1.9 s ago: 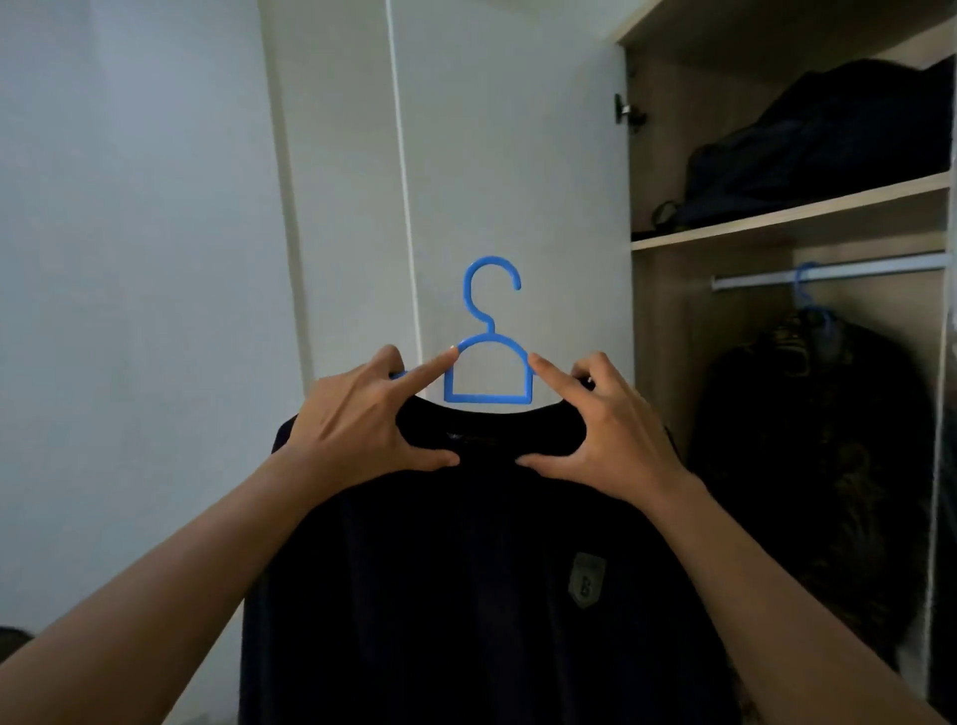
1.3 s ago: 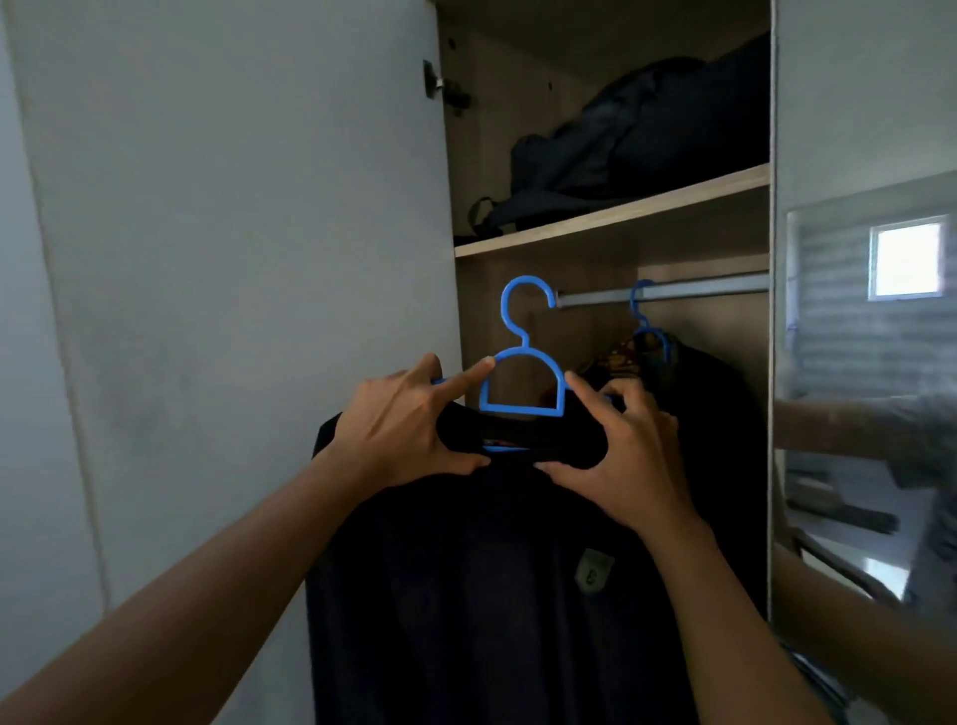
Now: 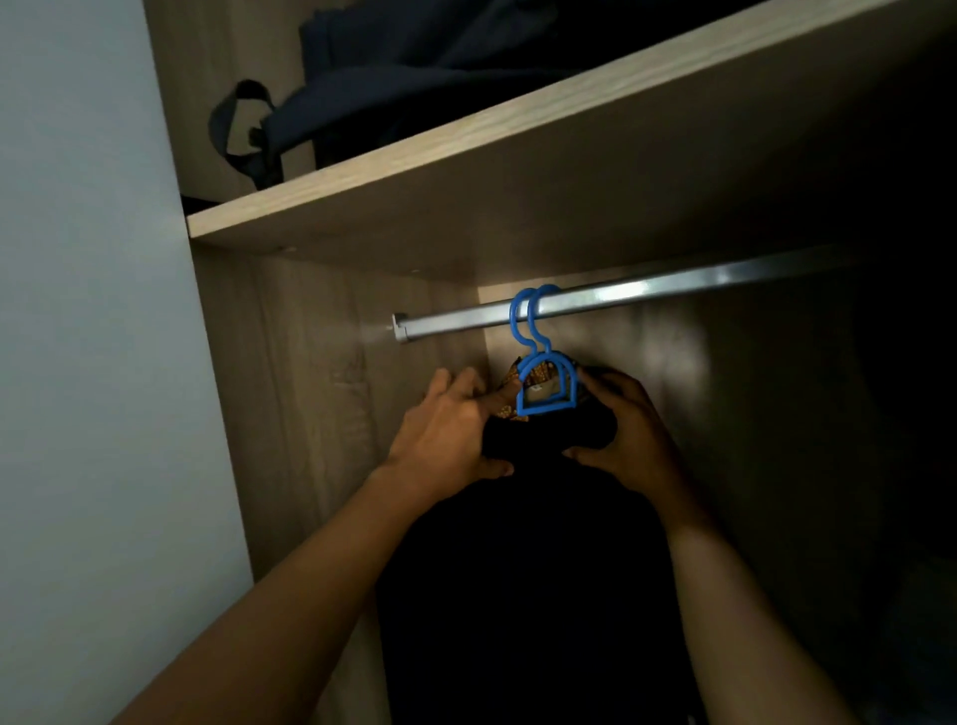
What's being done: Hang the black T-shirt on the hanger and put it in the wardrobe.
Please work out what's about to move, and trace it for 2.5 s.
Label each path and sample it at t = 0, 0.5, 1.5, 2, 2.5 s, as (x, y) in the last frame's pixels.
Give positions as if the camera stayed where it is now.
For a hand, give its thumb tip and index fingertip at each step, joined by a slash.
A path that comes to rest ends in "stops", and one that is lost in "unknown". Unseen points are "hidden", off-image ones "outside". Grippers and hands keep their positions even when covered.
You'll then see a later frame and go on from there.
black T-shirt on blue hanger: (535, 583) (477, 577) (483, 680) stops
white wardrobe door: (105, 374) (105, 374) (105, 374) (105, 374) outside
left hand: (511, 466)/(517, 371) (461, 478)/(423, 385) (338, 533)/(285, 428) unknown
right hand: (569, 453)/(583, 365) (458, 440)/(460, 371) (329, 522)/(365, 409) unknown

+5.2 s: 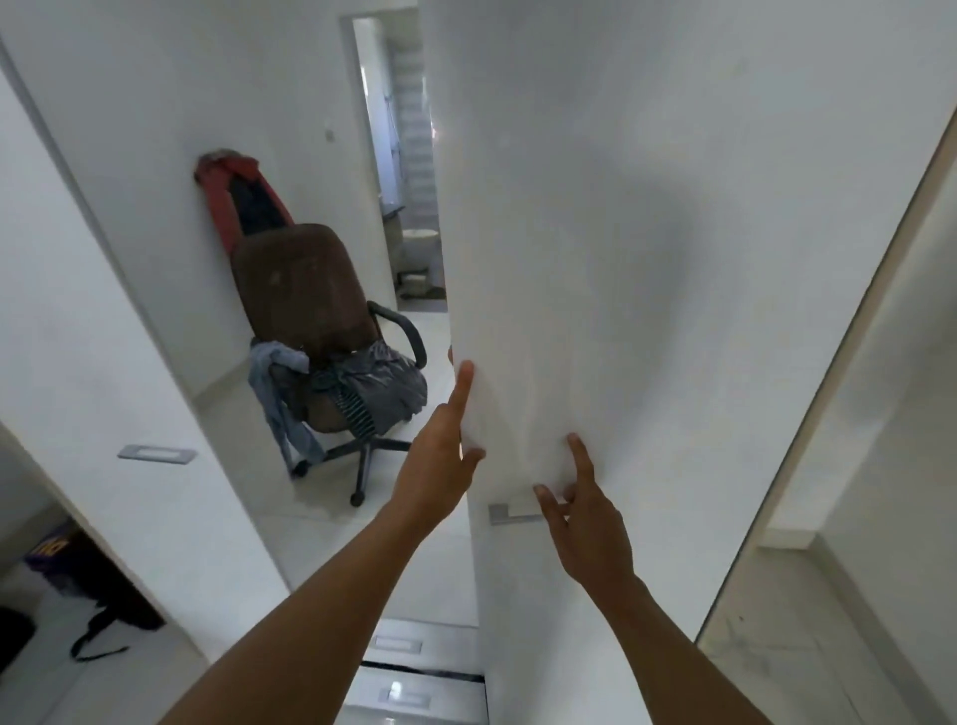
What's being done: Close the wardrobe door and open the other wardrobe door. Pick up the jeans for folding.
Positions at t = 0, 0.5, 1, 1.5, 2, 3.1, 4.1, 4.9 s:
white wardrobe door: (643, 329) (707, 400) outside outside outside hidden hidden hidden
left hand: (497, 445)/(459, 362) (605, 676)/(549, 571) outside outside outside outside outside outside
right hand: (541, 483)/(575, 435) (651, 632)/(662, 560) unknown

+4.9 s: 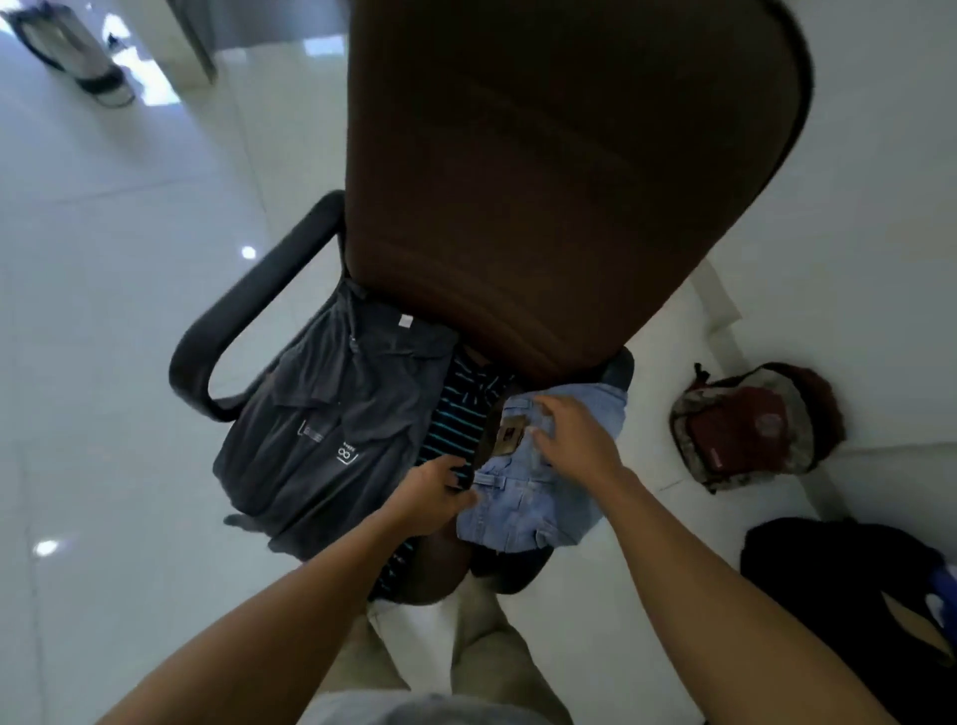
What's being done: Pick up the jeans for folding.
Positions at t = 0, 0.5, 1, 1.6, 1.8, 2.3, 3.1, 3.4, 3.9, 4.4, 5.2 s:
light blue jeans: (538, 481) (547, 480) (549, 472) (556, 459) (569, 459) (695, 457) hidden hidden hidden hidden hidden
left hand: (480, 494)/(461, 461) (506, 497)/(468, 475) (505, 495)/(469, 495) (522, 493)/(475, 490) (550, 515)/(497, 487) (626, 538)/(557, 444) unknown
right hand: (532, 427)/(536, 400) (524, 427)/(510, 410) (531, 431)/(519, 416) (556, 408)/(536, 393) (583, 405)/(566, 385) (787, 380)/(759, 327) unknown

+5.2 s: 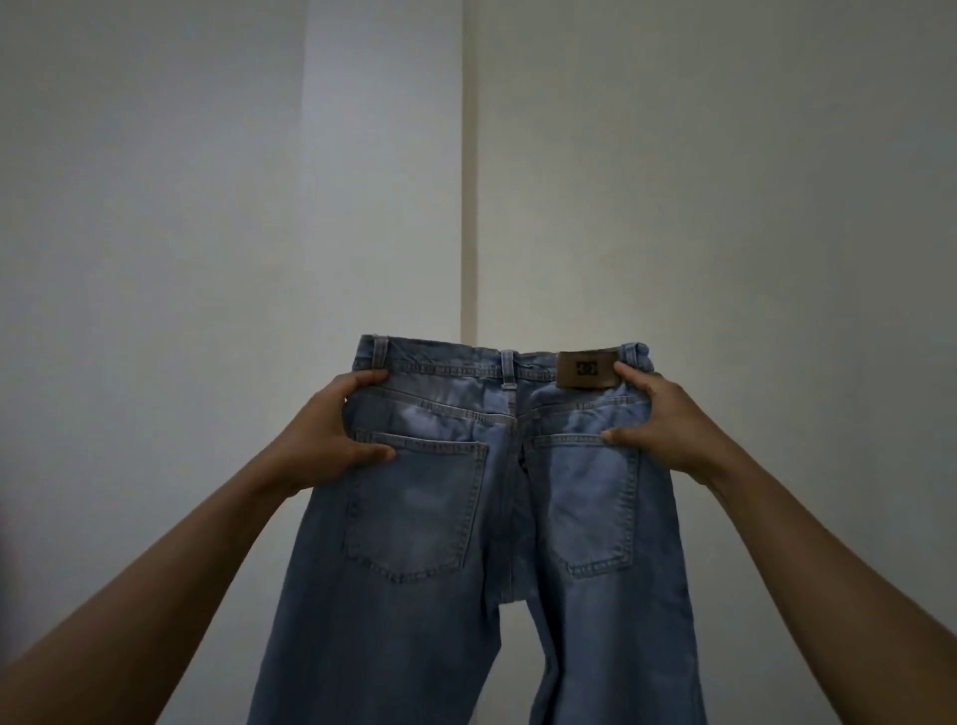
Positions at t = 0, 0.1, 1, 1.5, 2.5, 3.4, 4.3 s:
light blue jeans: (493, 531) (505, 526) (545, 517) (572, 510) (549, 530) (589, 606) (559, 679)
left hand: (394, 453)/(384, 373) (414, 456)/(400, 378) (579, 406)/(546, 291) (514, 437)/(507, 398) (523, 392)/(501, 333) (529, 538)/(481, 454) (496, 587)/(438, 499)
right hand: (600, 440)/(614, 364) (590, 442)/(609, 371) (594, 305)/(565, 286) (610, 311)/(585, 291) (621, 587)/(591, 521) (613, 494)/(615, 450) (590, 537)/(600, 485)

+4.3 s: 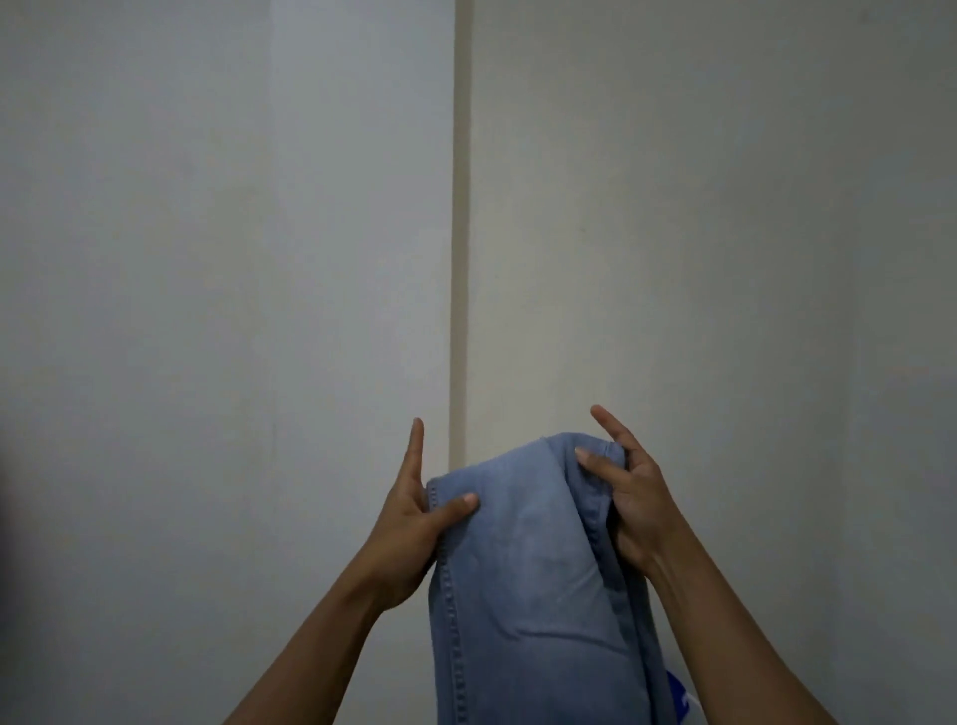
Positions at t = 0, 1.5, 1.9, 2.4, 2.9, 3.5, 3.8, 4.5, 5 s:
light blue jeans: (538, 576) (521, 508) (532, 446) (532, 444) (542, 436) (550, 563) (560, 530) (566, 539) (540, 496)
left hand: (482, 497)/(426, 418) (461, 407)/(463, 353) (486, 296)/(467, 225) (498, 238)/(511, 196) (520, 272)/(479, 150) (547, 481)/(545, 437) (517, 483)/(497, 421) (511, 493)/(437, 390) (484, 466)/(454, 400)
right hand: (574, 454)/(586, 407) (588, 385)/(593, 347) (615, 312)/(662, 284) (567, 498)/(565, 472) (572, 493)/(579, 442) (559, 476)/(556, 425) (584, 433)/(583, 387) (580, 455)/(588, 386) (569, 478)/(612, 380)

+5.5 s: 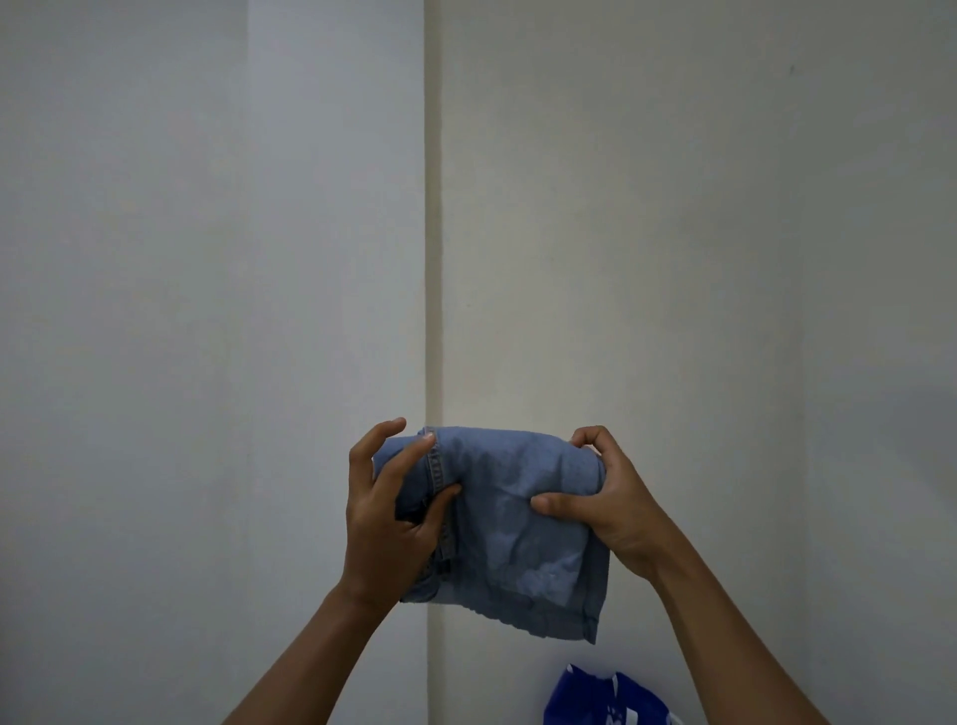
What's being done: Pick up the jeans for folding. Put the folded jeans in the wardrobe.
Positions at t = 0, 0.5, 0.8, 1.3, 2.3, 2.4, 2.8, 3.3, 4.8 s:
light blue jeans: (505, 523) (512, 549) (494, 557) (486, 637) outside hidden hidden hidden hidden
left hand: (448, 485)/(420, 434) (477, 498)/(433, 426) (477, 478)/(467, 489) (453, 606)/(437, 557) outside outside unknown
right hand: (532, 506)/(561, 446) (519, 507)/(541, 460) (484, 571)/(500, 511) (535, 618)/(549, 586) unknown

